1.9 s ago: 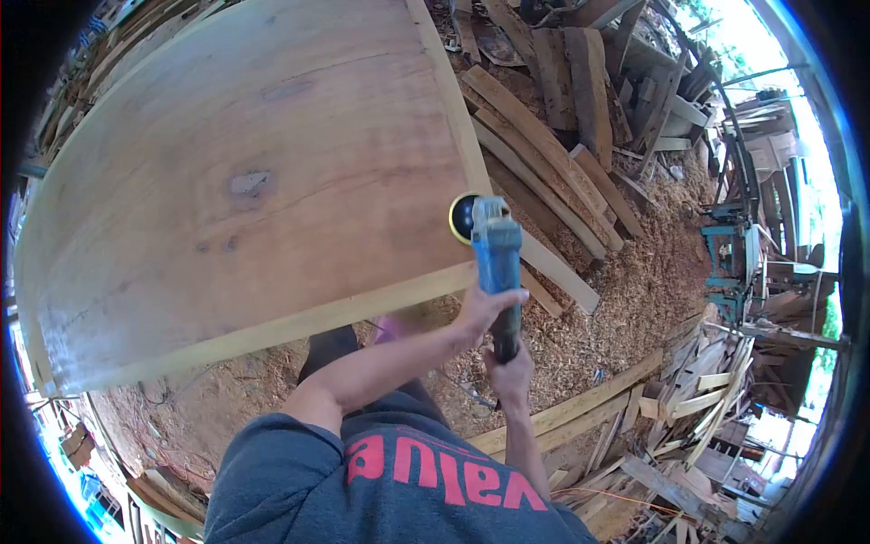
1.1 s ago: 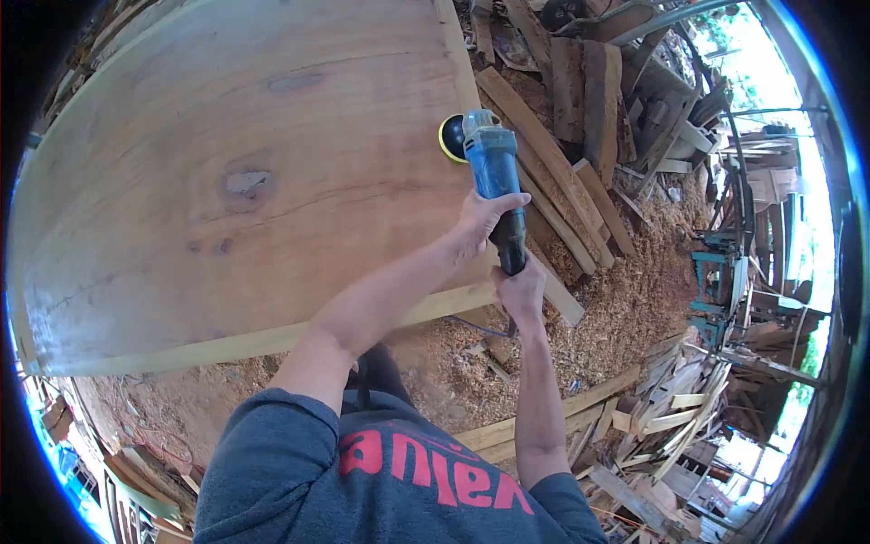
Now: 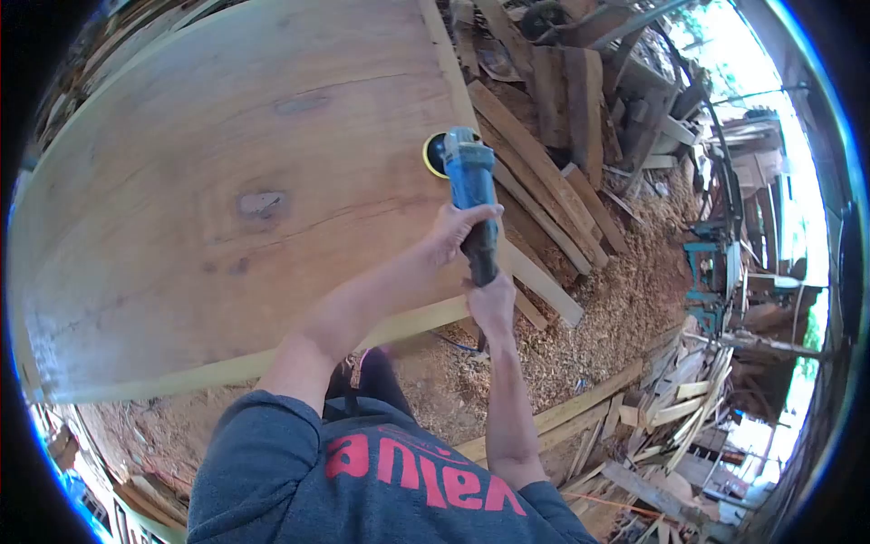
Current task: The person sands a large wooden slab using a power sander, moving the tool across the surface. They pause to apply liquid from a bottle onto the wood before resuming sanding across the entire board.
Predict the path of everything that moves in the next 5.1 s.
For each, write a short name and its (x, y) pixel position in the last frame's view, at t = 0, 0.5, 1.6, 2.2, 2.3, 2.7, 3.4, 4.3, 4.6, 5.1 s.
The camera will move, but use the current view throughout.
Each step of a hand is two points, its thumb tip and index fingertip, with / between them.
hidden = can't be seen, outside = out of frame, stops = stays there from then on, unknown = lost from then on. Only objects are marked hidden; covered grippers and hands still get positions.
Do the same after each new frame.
blue power sander with yellow disc: (472, 181) (471, 312) (421, 267) (373, 286) (335, 253) (216, 281) (410, 332) (133, 366) (135, 350) (154, 249)
left hand: (501, 212)/(491, 214) (500, 351)/(489, 341) (450, 301)/(444, 295) (406, 320)/(404, 311) (358, 288)/(362, 284) (236, 303)/(247, 298) (437, 381)/(429, 356) (159, 432)/(161, 412) (172, 432)/(168, 423) (168, 347)/(168, 337)
right hand: (466, 280)/(477, 270) (473, 400)/(483, 386) (430, 364)/(444, 353) (390, 383)/(405, 369) (365, 352)/(370, 338) (279, 361)/(283, 345) (432, 414)/(439, 402) (130, 378)/(144, 372) (124, 363)/(137, 353) (142, 245)/(162, 247)

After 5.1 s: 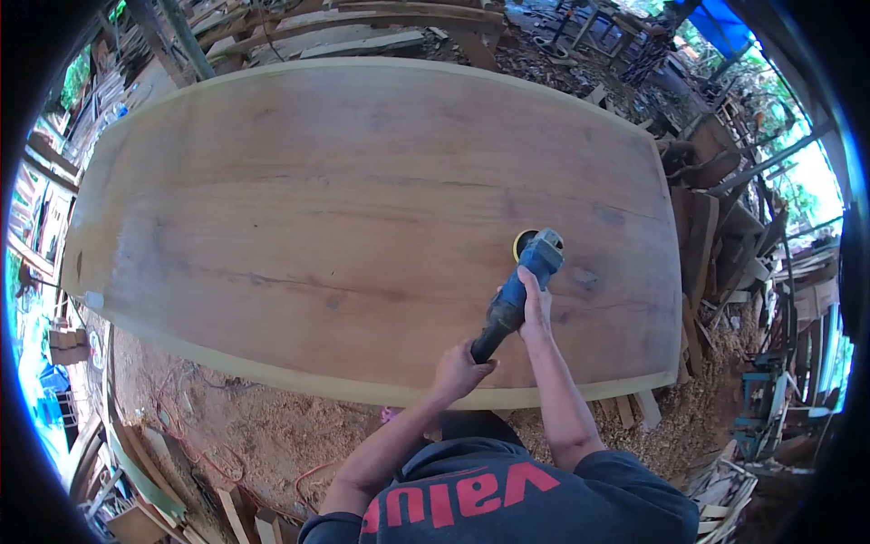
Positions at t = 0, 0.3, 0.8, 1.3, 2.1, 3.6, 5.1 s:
blue power sander with yellow disc: (527, 276) (390, 252) (246, 250) (431, 272) (210, 348) (161, 286) (132, 238)
left hand: (497, 364)/(480, 354) (395, 357)/(384, 354) (275, 339)/(272, 339) (410, 378)/(400, 366) (238, 437)/(236, 426) (173, 366)/(171, 362) (142, 305)/(143, 304)
right hand: (522, 267)/(517, 275) (372, 257)/(378, 264) (232, 252)/(244, 260) (416, 277)/(415, 289) (196, 359)/(208, 363) (145, 296)/(157, 299) (122, 248)/(133, 251)

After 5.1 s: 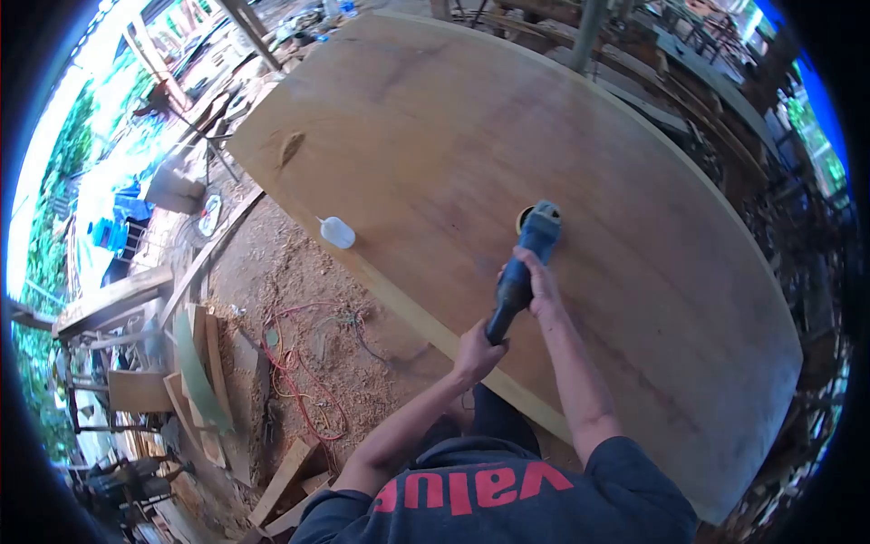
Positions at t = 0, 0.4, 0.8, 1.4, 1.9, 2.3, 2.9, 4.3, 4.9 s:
blue power sander with yellow disc: (533, 245) (522, 252) (501, 324) (520, 319) (519, 324) (510, 344) (494, 337) (506, 250) (455, 282)
small white plastic squeeze bottle: (337, 233) (337, 233) (337, 233) (337, 233) (338, 220) (479, 129) (542, 121) stops
left hand: (509, 339)/(494, 328) (508, 350)/(492, 342) (489, 424)/(482, 398) (416, 341)/(399, 319) (355, 223)/(338, 211) (490, 141)/(482, 126) (525, 165)/(516, 157) (516, 264)/(512, 272) (465, 298)/(466, 302)
right hand: (516, 249)/(514, 255) (509, 255)/(507, 261) (469, 372)/(488, 368) (494, 398)/(498, 405) (494, 399)/(505, 401) (473, 398)/(486, 402) (439, 381)/(449, 390) (461, 329)/(474, 334) (428, 370)/(443, 370)

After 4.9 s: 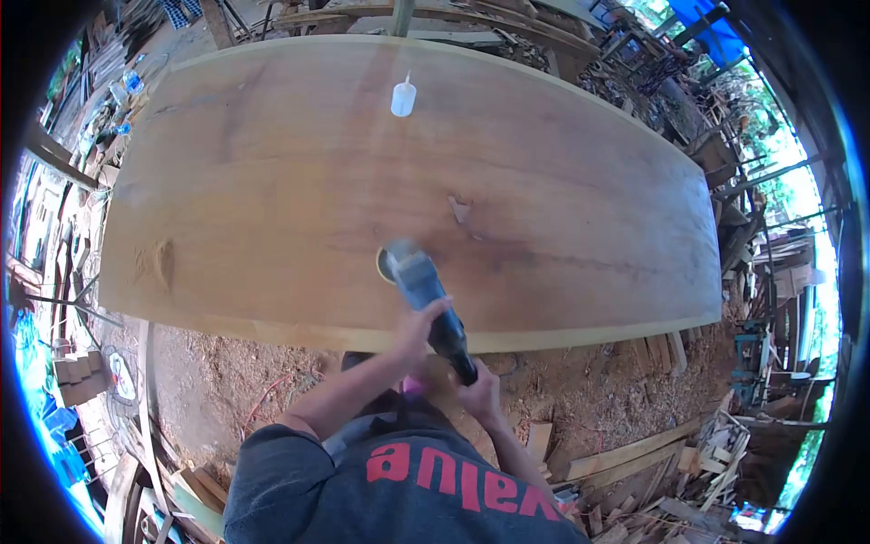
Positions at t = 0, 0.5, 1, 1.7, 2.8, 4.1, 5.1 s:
blue power sander with yellow disc: (423, 291) (368, 172) (425, 328) (319, 191) (335, 289) (319, 323) (305, 277)
left hand: (449, 300)/(445, 302) (385, 172)/(384, 185) (445, 341)/(443, 340) (329, 190)/(338, 204) (345, 303)/(351, 305) (323, 343)/(335, 340) (294, 292)/(314, 299)
right hand: (453, 376)/(462, 367) (383, 264)/(395, 254) (447, 411)/(459, 404) (331, 282)/(347, 275) (352, 383)/(365, 375) (353, 410)/(364, 401) (315, 380)/(329, 371)

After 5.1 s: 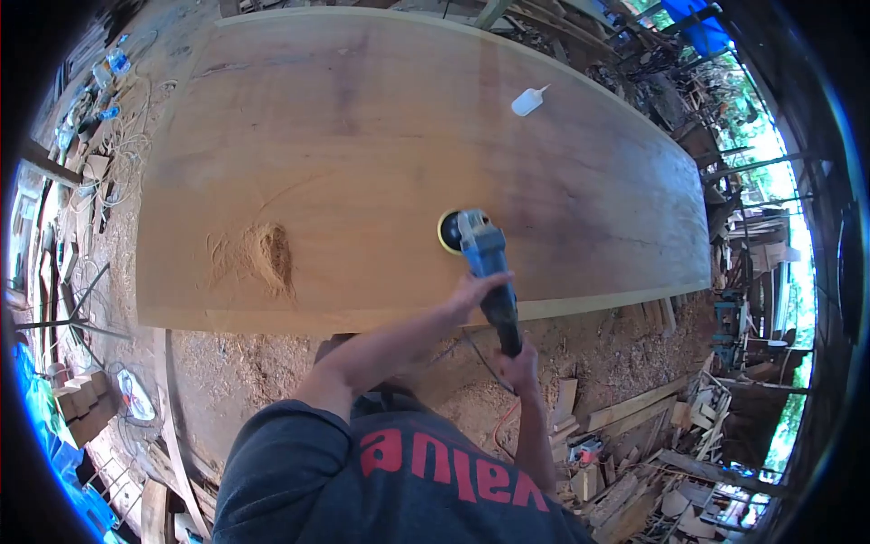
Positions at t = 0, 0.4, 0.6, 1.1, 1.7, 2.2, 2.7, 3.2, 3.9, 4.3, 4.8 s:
blue power sander with yellow disc: (487, 260) (489, 337) (465, 300) (424, 188) (489, 351) (388, 227) (409, 223) (427, 339) (365, 175) (389, 298) (361, 288)
left hand: (510, 274)/(503, 279) (511, 361)/(503, 354) (488, 323)/(479, 317) (444, 195)/(442, 206) (509, 376)/(499, 368) (406, 241)/(406, 244) (428, 237)/(428, 247) (449, 362)/(449, 360) (378, 185)/(384, 199) (406, 321)/(412, 322) (381, 312)/(388, 311)
right hand: (494, 353)/(503, 342) (485, 418)/(493, 409) (469, 386)/(479, 375) (435, 286)/(445, 273) (486, 429)/(494, 420) (407, 327)/(419, 315) (413, 323)/(426, 315) (447, 423)/(455, 408) (376, 276)/(387, 265) (410, 393)/(425, 381) (396, 385)/(407, 370)

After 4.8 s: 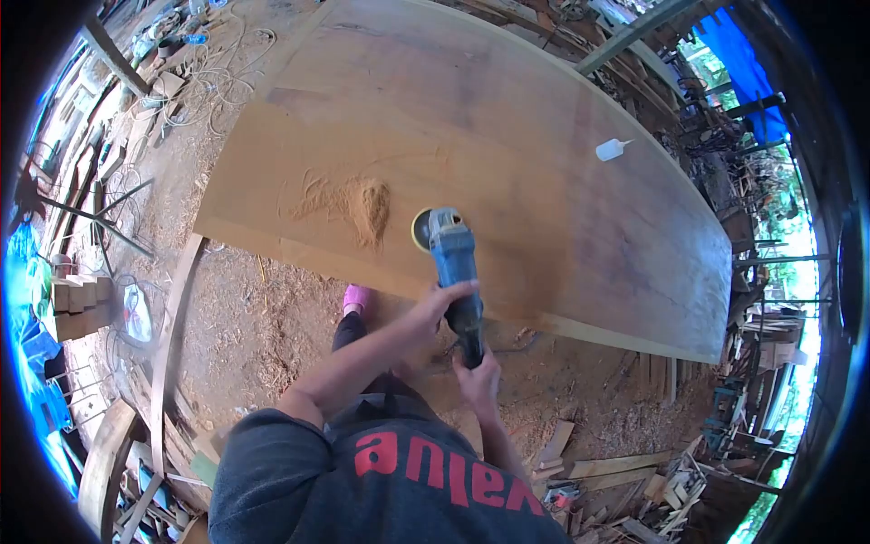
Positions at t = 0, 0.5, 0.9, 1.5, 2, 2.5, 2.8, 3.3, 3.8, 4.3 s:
blue power sander with yellow disc: (454, 261) (451, 147) (480, 272) (369, 276) (290, 239) (448, 299) (353, 278) (219, 199) (228, 218) (239, 166)
left hand: (475, 283)/(473, 289) (466, 154)/(465, 170) (499, 293)/(497, 299) (397, 295)/(399, 287) (308, 249)/(324, 253) (471, 329)/(471, 318) (374, 301)/(382, 291) (231, 205)/(246, 204) (231, 229)/(245, 227) (245, 178)/(257, 181)
right hand: (456, 361)/(468, 349) (446, 241)/(459, 237) (479, 367)/(492, 358) (432, 351)/(438, 332) (353, 308)/(361, 288) (483, 385)/(495, 368) (415, 357)/(422, 337) (264, 267)/(272, 253) (275, 297)/(287, 280) (259, 254)/(272, 240)

